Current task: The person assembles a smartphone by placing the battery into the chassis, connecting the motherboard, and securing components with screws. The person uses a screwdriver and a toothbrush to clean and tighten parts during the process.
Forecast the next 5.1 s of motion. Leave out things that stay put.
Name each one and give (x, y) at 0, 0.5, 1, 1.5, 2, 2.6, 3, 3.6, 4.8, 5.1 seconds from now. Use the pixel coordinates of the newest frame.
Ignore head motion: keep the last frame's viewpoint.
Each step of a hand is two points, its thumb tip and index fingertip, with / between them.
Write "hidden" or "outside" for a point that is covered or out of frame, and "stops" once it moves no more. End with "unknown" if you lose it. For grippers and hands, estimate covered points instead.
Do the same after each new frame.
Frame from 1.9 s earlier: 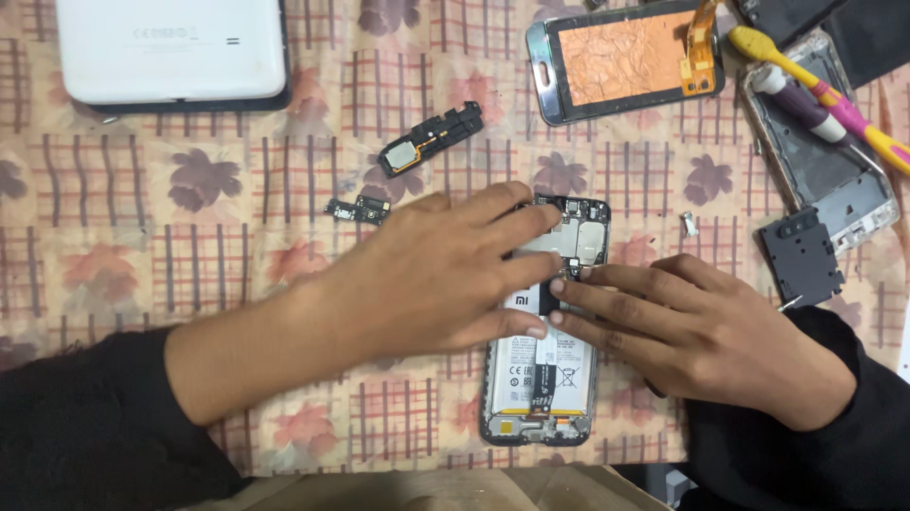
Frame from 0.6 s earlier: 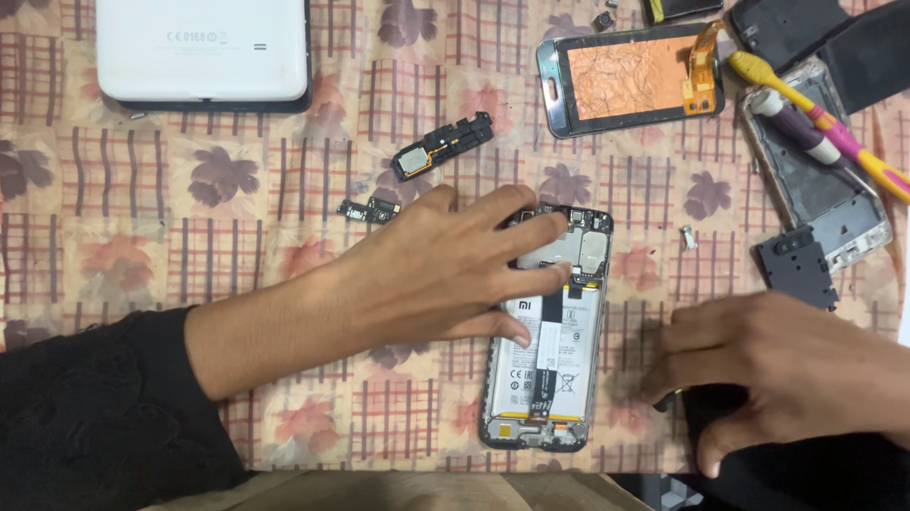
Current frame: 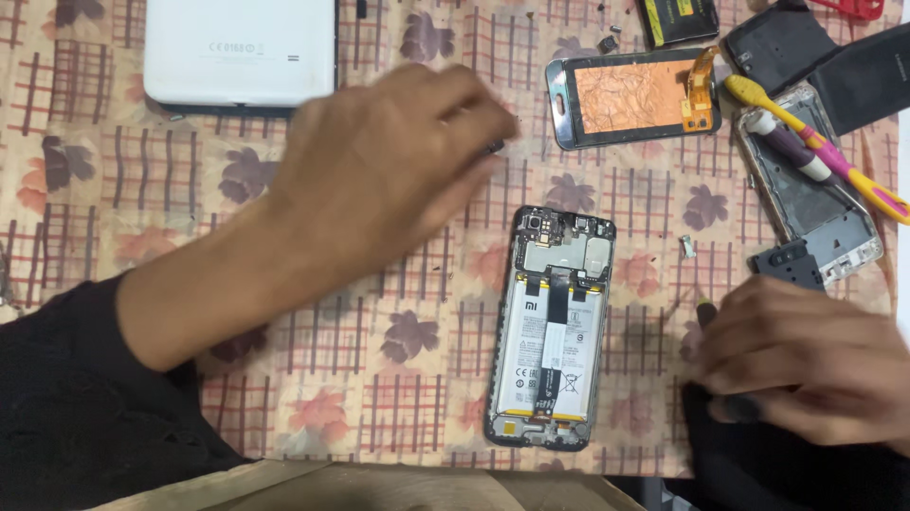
green and black screwdriver: (722, 372) (765, 331) (754, 339) (746, 345) (744, 350) (741, 361) (734, 365) (738, 370) (731, 374) (727, 371)
left hand: (492, 158)/(494, 133) (456, 186)/(453, 132) (546, 287)/(570, 223) (552, 275)/(564, 225) (542, 239)/(559, 221) (544, 235)/(566, 227) (553, 248)/(576, 229) (576, 242)/(583, 230) (571, 221)/(568, 212) (559, 216)/(560, 213)
right hand: (742, 398)/(725, 384) (772, 353)/(843, 317) (740, 365)/(787, 328) (727, 366)/(785, 328) (720, 365)/(785, 331) (726, 381)/(779, 353) (730, 390)/(767, 362) (728, 396)/(772, 368) (727, 401)/(759, 375) (742, 413)/(755, 382)

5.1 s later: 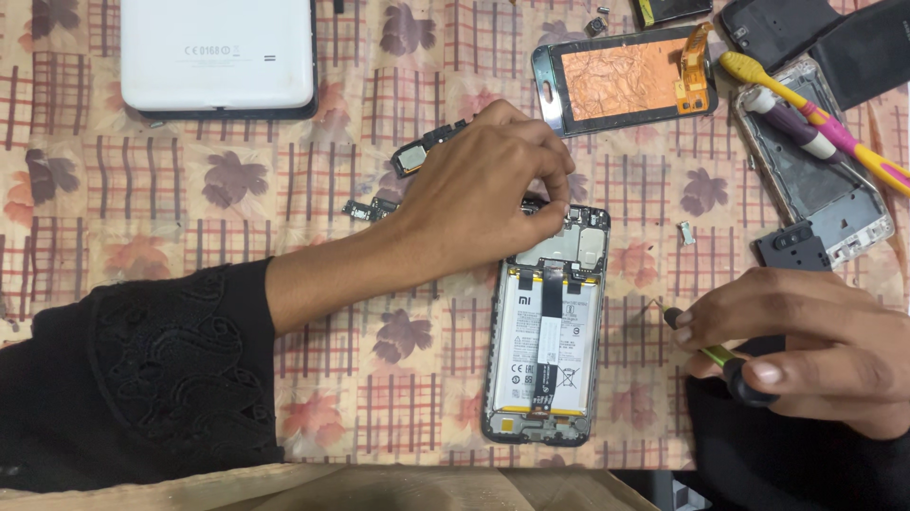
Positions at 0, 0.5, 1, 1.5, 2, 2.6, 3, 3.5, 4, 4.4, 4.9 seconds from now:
green and black screwdriver: (718, 353) (721, 354) (710, 360) (723, 330) (734, 305) (725, 321) (726, 329) (721, 335) (722, 317) (724, 314) (722, 300)
small charging port circuit board: (370, 210) (370, 210) (370, 210) hidden hidden hidden hidden hidden hidden (399, 232) (497, 354)
left hand: (543, 203)/(546, 200) (553, 201)/(553, 199) (538, 218)/(524, 212) (502, 185)/(575, 162) (503, 213)/(548, 203) (518, 230)/(550, 217) (516, 217)/(554, 207) (517, 215)/(564, 198) (487, 193)/(519, 187) (338, 222)/(337, 209) (444, 333)/(458, 323)
right hand: (738, 396)/(741, 363) (738, 398)/(744, 363) (728, 397)/(733, 370) (708, 352)/(743, 302) (725, 324)/(799, 274) (724, 351)/(759, 302) (722, 362)/(759, 316) (708, 350)/(755, 313) (698, 348)/(766, 290) (711, 347)/(747, 298) (715, 330)/(726, 282)

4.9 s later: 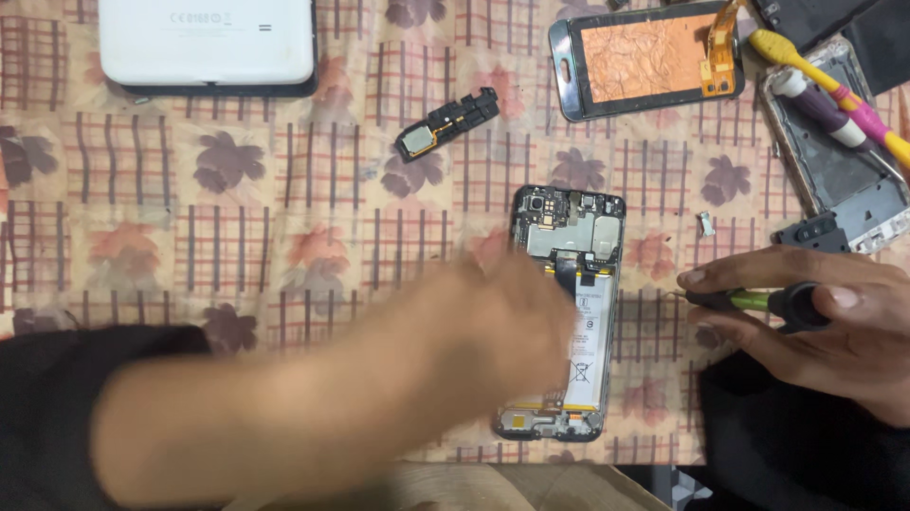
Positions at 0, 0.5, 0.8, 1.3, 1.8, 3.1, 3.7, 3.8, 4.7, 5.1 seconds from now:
green and black screwdriver: (751, 299) (739, 303) (732, 308) (731, 314) (728, 319) (737, 335) (737, 335) (740, 334) (737, 334) (748, 339)
small charging port circuit board: (505, 342) (579, 439) (564, 443) (563, 439) (571, 432) (586, 399) hidden hidden hidden hidden
left hand: (458, 327)/(473, 317) (365, 413)/(465, 445) (363, 403)/(481, 441) (453, 459)/(499, 443) (447, 493)/(495, 397) (539, 432)/(540, 414) (545, 430)/(529, 412) (545, 435)/(536, 412) (547, 409)/(540, 402) (557, 418)/(534, 413)
right hand: (735, 328)/(763, 285) (705, 326)/(771, 286) (695, 329)/(761, 298) (695, 321)/(729, 302) (703, 342)/(721, 323) (706, 359)/(698, 312) (705, 356)/(723, 333) (702, 355)/(734, 332) (710, 357)/(752, 314) (711, 356)/(741, 338)

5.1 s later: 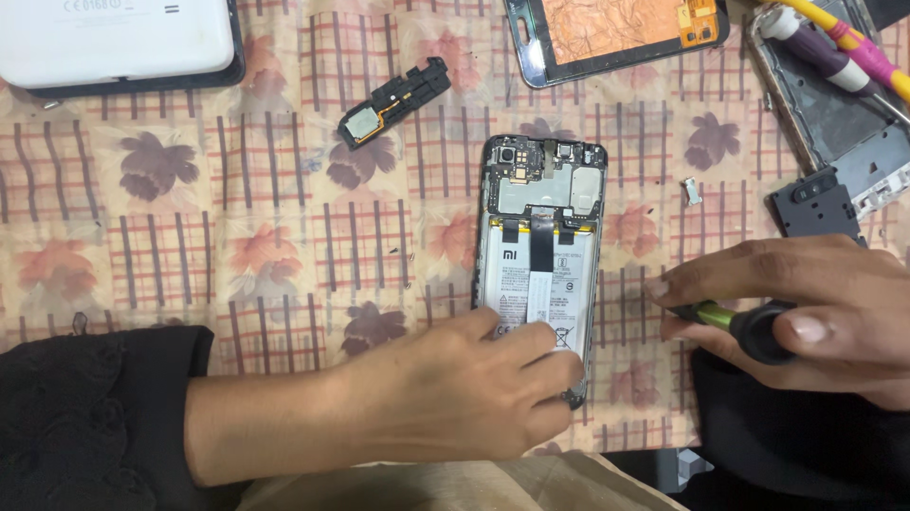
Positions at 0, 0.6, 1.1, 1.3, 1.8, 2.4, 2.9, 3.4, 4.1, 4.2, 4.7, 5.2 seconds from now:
green and black screwdriver: (715, 315) (703, 308) (710, 310) (702, 307) (705, 314) (712, 309) (702, 304) stops
small charging port circuit board: hidden hidden hidden (554, 389) hidden hidden (535, 406) stops
left hand: (528, 409)/(504, 406) (522, 402)/(538, 394) (529, 410)/(514, 393) (517, 387)/(524, 381) (522, 390)/(538, 391) (546, 346)/(558, 344) (354, 217)/(363, 232) (367, 206)/(373, 221) (368, 215)/(371, 218) (374, 230)/(369, 227) (401, 238)/(406, 237) (375, 231)/(396, 225)
right hand: (681, 332)/(705, 318) (668, 335)/(740, 287) (664, 339)/(733, 295) (662, 330)/(735, 281) (663, 339)/(720, 285) (675, 334)/(722, 284) (672, 336)/(743, 283) (672, 331)/(738, 278) (671, 333)/(738, 293) (669, 331)/(733, 286) stops

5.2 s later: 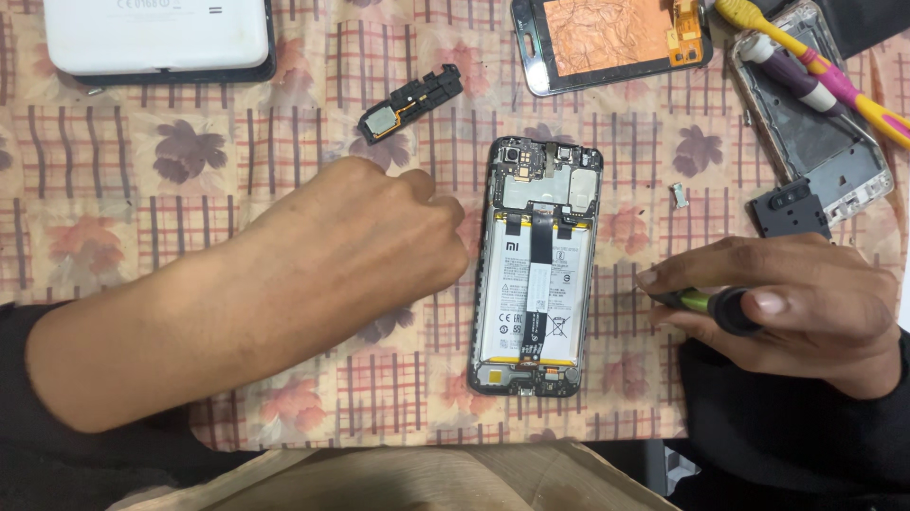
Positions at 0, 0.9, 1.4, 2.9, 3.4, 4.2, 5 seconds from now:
green and black screwdriver: (695, 299) (694, 301) (697, 303) (723, 419) (710, 438) (680, 456) (663, 452)
left hand: (385, 228)/(406, 223) (361, 211)/(372, 219) (389, 222)/(392, 225) (548, 376)/(565, 347) (549, 381)/(576, 347) (527, 403)/(589, 335) (504, 389)/(538, 373)
right hand: (665, 327)/(726, 272) (667, 328)/(725, 274) (667, 331)/(722, 287) (866, 423)/(692, 404) (873, 459)/(672, 418) (823, 464)/(665, 448) (815, 470)/(668, 430)

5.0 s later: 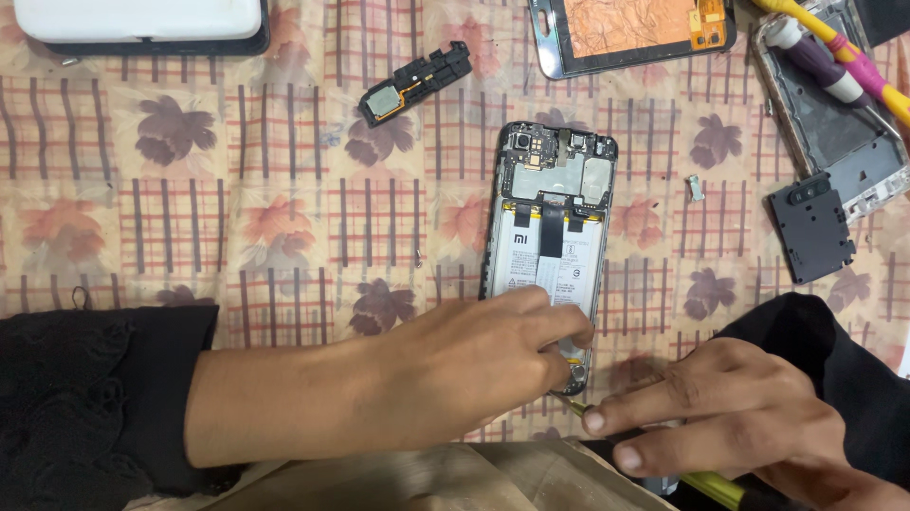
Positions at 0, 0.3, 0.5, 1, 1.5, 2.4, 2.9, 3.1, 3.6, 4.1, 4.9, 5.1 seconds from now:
green and black screwdriver: (680, 470) (661, 470) (651, 475) (667, 467) (700, 471) (777, 410) (759, 391) (770, 391) (824, 337) (785, 351) outside (792, 494)
black loudspeaker module: (415, 82) (415, 82) (415, 82) (415, 82) (415, 82) (450, 73) (442, 53) (464, 91) (568, 387) (576, 387) (568, 392) (562, 396)
left hand: (512, 396)/(547, 380) (506, 392)/(547, 374) (511, 392)/(550, 369) (514, 393)/(556, 375) (539, 398)/(551, 382) (355, 175)/(379, 148) (327, 111)/(371, 33) (348, 97)/(401, 9) (438, 436)/(521, 370) (492, 391)/(505, 376) (494, 423)/(507, 388) (493, 445)/(532, 392)
right hand: (844, 497)/(686, 446) (658, 453)/(768, 462) (639, 447)/(636, 434) (754, 491)/(663, 449) (697, 478)/(678, 451) (724, 412)/(736, 361) (702, 385)/(727, 344) (698, 394)/(733, 346) (757, 320)/(779, 303) (721, 345)/(762, 298) (754, 510)/(810, 503) (774, 489)/outside

